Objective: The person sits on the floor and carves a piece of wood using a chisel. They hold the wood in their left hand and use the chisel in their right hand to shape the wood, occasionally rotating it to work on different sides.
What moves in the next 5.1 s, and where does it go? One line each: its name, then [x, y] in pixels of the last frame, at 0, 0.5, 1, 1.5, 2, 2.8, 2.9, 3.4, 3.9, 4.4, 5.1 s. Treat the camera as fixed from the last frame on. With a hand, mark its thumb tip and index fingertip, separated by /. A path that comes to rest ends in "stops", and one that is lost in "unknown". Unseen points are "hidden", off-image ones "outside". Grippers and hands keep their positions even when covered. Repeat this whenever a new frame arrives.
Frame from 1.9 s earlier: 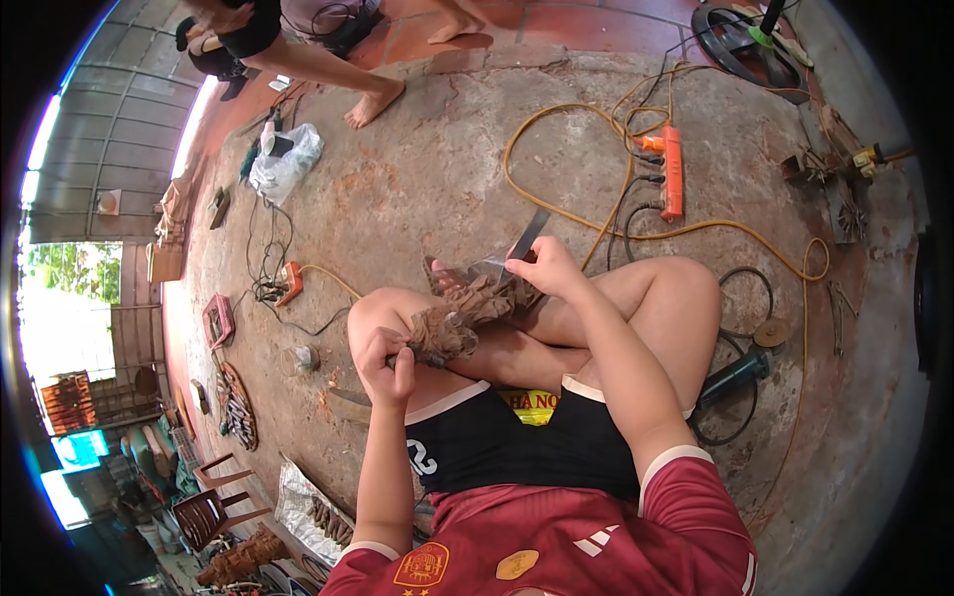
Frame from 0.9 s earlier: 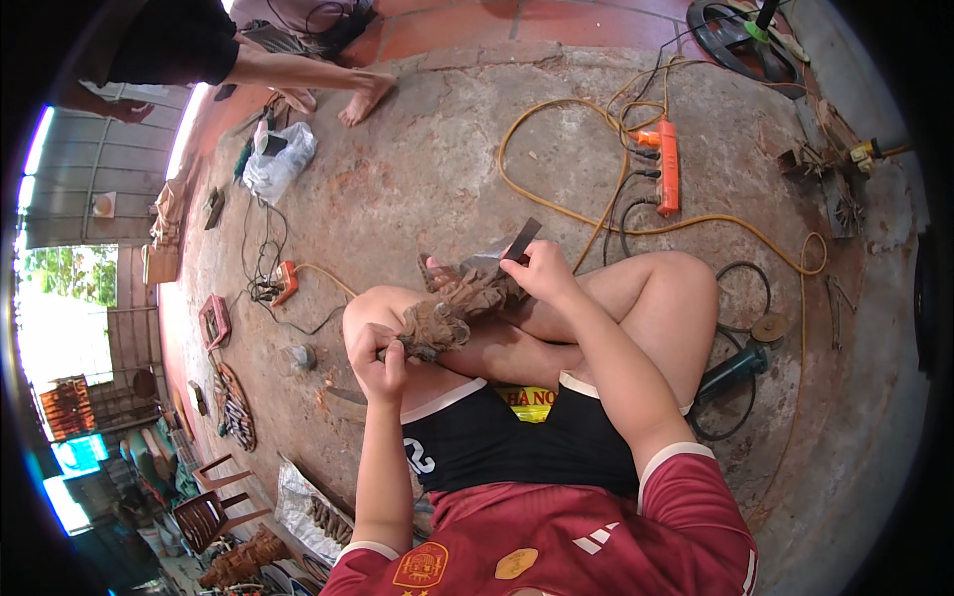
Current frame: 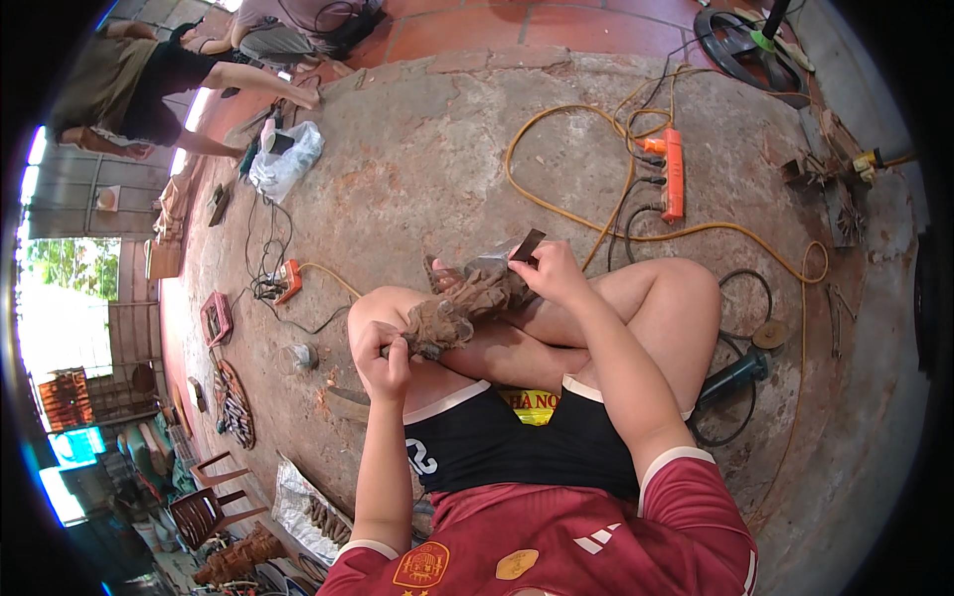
brown carved wood piece: [467, 302] [473, 314] [472, 311] [476, 312] [481, 319] [489, 310] [495, 294] [508, 282] [462, 312] [462, 319] [499, 284]
flat metal chisel: [525, 250] [522, 244] [522, 248] [531, 242] [516, 245] [530, 240] [542, 230] [574, 220] [527, 251] [511, 251] [565, 222]
left hand: [397, 339]/[397, 346] [417, 354]/[408, 362] [417, 349]/[408, 357] [419, 353]/[411, 360] [439, 358]/[431, 364] [443, 328]/[431, 329] [452, 298]/[437, 298] [478, 278]/[453, 266] [419, 341]/[408, 331] [417, 360]/[410, 355] [455, 315]/[450, 301]
right hand: [514, 266]/[515, 258] [504, 267]/[506, 263] [505, 267]/[509, 263] [507, 259]/[509, 257] [497, 270]/[500, 265] [514, 254]/[518, 250] [524, 244]/[526, 242] [549, 227]/[553, 226] [500, 269]/[502, 267] [489, 271]/[492, 270] [537, 236]/[537, 233]

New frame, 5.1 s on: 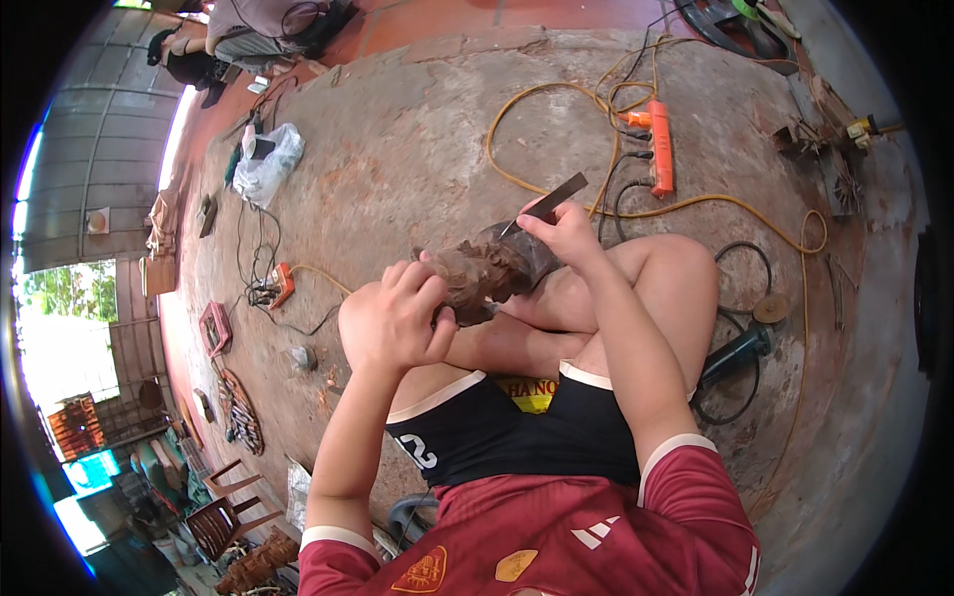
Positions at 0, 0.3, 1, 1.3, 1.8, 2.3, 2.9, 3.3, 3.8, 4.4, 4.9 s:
brown carved wood piece: [480, 276] [456, 273] [461, 272] [457, 275] [449, 290] [453, 293] [462, 286] [464, 285] stops
flat metal chisel: [547, 204] [521, 213] [517, 216] [514, 214] [501, 230] [497, 233] [508, 224] [507, 220] [506, 220] [500, 222] [510, 214]
left hand: [437, 312]/[431, 297] [398, 306]/[391, 290] [405, 273]/[395, 258] [408, 287]/[401, 266] [402, 318]/[398, 292] [417, 324]/[412, 298] [424, 313]/[423, 286] [426, 313]/[423, 288] [424, 316]/[424, 289] [438, 312]/[436, 284] [439, 312]/[438, 286]
right hand: [519, 221]/[519, 218] [497, 234]/[498, 232] [491, 234]/[491, 229] [489, 237]/[491, 232] [481, 251]/[482, 249] [474, 254]/[476, 250] [483, 242]/[484, 237] [479, 243]/[480, 241] [482, 243]/[483, 242] [482, 241]/[484, 236] [486, 234]/[487, 228]

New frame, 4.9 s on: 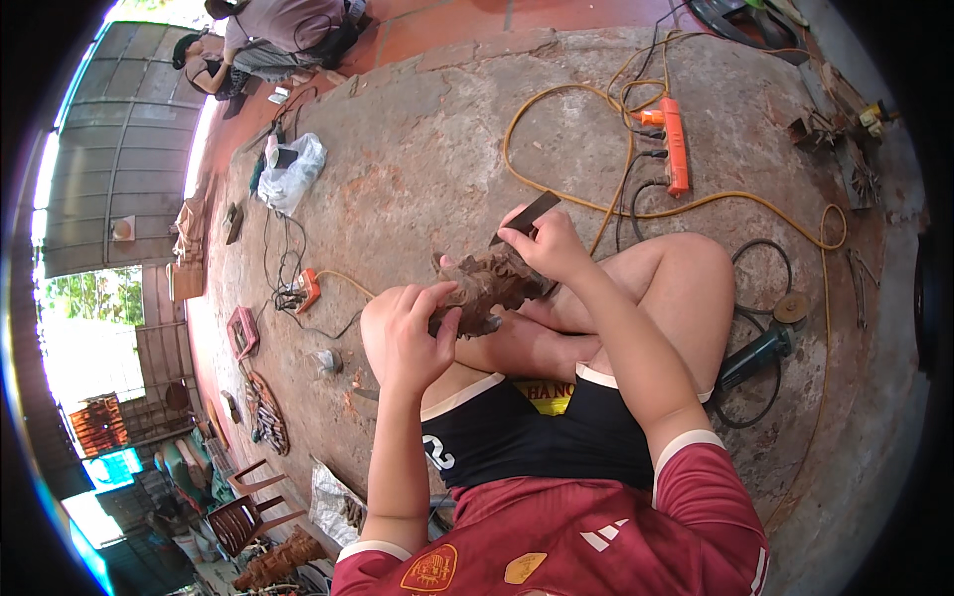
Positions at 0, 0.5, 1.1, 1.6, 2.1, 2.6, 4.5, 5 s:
left hand: [457, 314]/[454, 288] [445, 319]/[442, 297] [439, 320]/[441, 299] stops

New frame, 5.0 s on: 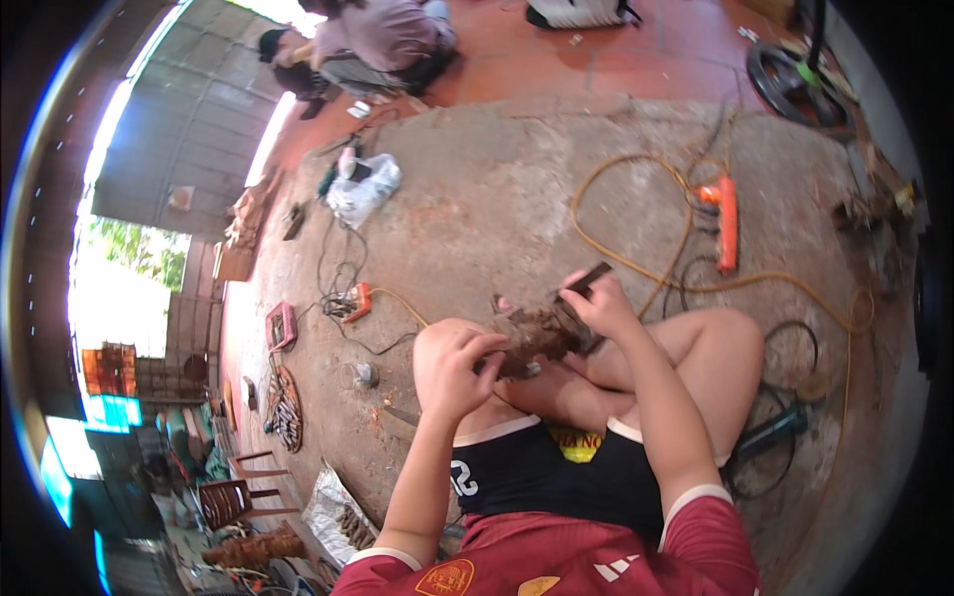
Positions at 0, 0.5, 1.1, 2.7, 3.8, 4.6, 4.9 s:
left hand: [499, 357]/[502, 343] [505, 359]/[508, 345] [508, 345]/[512, 325] [525, 357]/[520, 349] stops
right hand: [563, 293]/[566, 289] [569, 294]/[572, 291] [572, 293]/[575, 290] [549, 316]/[549, 314] [555, 317]/[554, 316] [555, 318]/[559, 318] [560, 313]/[561, 310]

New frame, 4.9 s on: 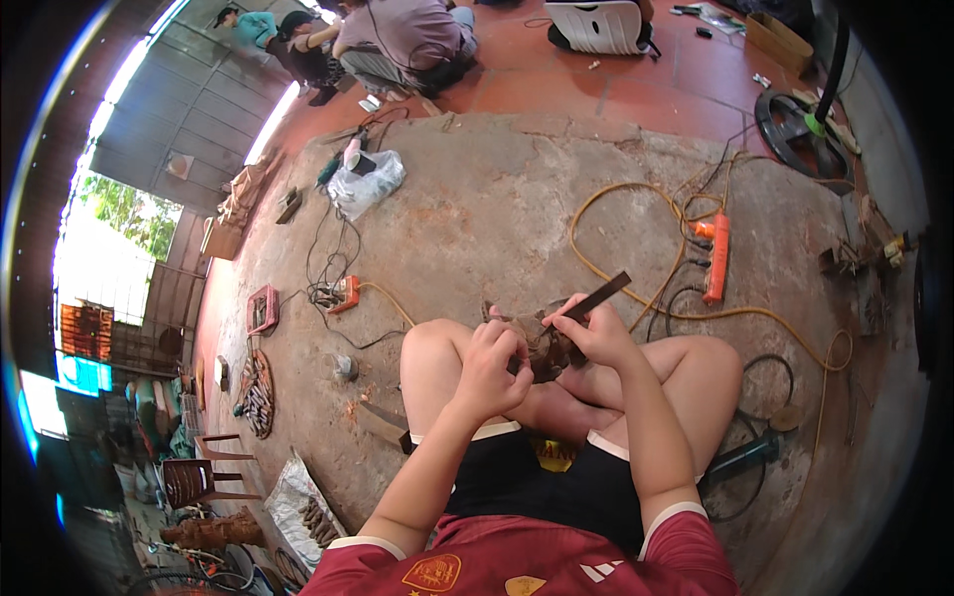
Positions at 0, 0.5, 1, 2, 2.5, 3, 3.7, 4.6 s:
brown carved wood piece: [543, 347] [541, 352] [537, 355] [535, 353] [544, 358] [590, 335] [559, 329] [546, 337]
flat metal chisel: [589, 302] [586, 303] [582, 303] [582, 306] [580, 303] [617, 273] [603, 276] [597, 280]
left hand: [523, 361]/[520, 354] [520, 365]/[516, 359] [519, 367]/[516, 362] [519, 369]/[515, 363] [525, 373]/[523, 362] [562, 358]/[577, 344] [542, 329]/[517, 325] [530, 349]/[507, 338]
right hand: [553, 323]/[554, 320] [553, 327]/[548, 325] [552, 324]/[546, 322] [551, 334]/[539, 326] [546, 324]/[540, 319] [586, 294]/[588, 297] [569, 296]/[560, 287] [561, 293]/[552, 295]

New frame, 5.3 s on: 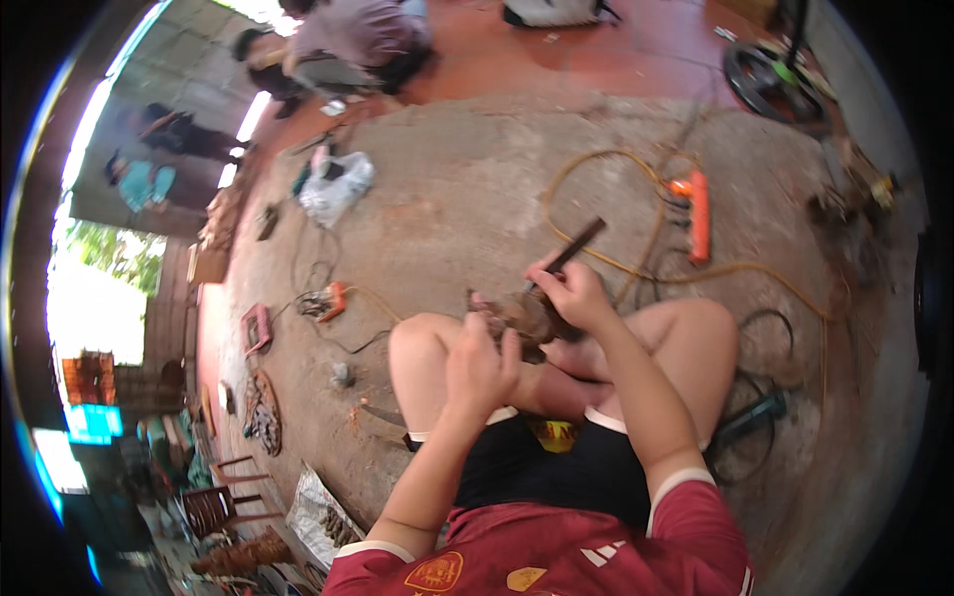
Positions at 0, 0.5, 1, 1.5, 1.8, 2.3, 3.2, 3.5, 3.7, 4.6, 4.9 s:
brown carved wood piece: [528, 320] [538, 316] [538, 310] [561, 311] [532, 318] [521, 337] [507, 338] [505, 340] stops
flat metal chisel: [568, 252] [594, 246] [610, 240] [654, 234] [606, 249] [570, 269] [551, 277] [550, 280] stops
left hand: [514, 334]/[490, 325] [519, 326]/[494, 324] [500, 306]/[475, 303] [552, 272]/[528, 260] [511, 337]/[490, 323] [501, 363]/[484, 352] [483, 364]/[466, 356] [479, 364]/[461, 357] [477, 366]/[461, 361] stops
right hand: [538, 277]/[534, 277] [562, 261]/[563, 264] [579, 250]/[581, 254] [621, 232]/[622, 240] [574, 258]/[571, 260] [537, 294]/[537, 297] [520, 301]/[521, 306] [521, 296]/[536, 313] [515, 301]/[531, 317] [517, 305]/[536, 320] [519, 308]/[538, 323]

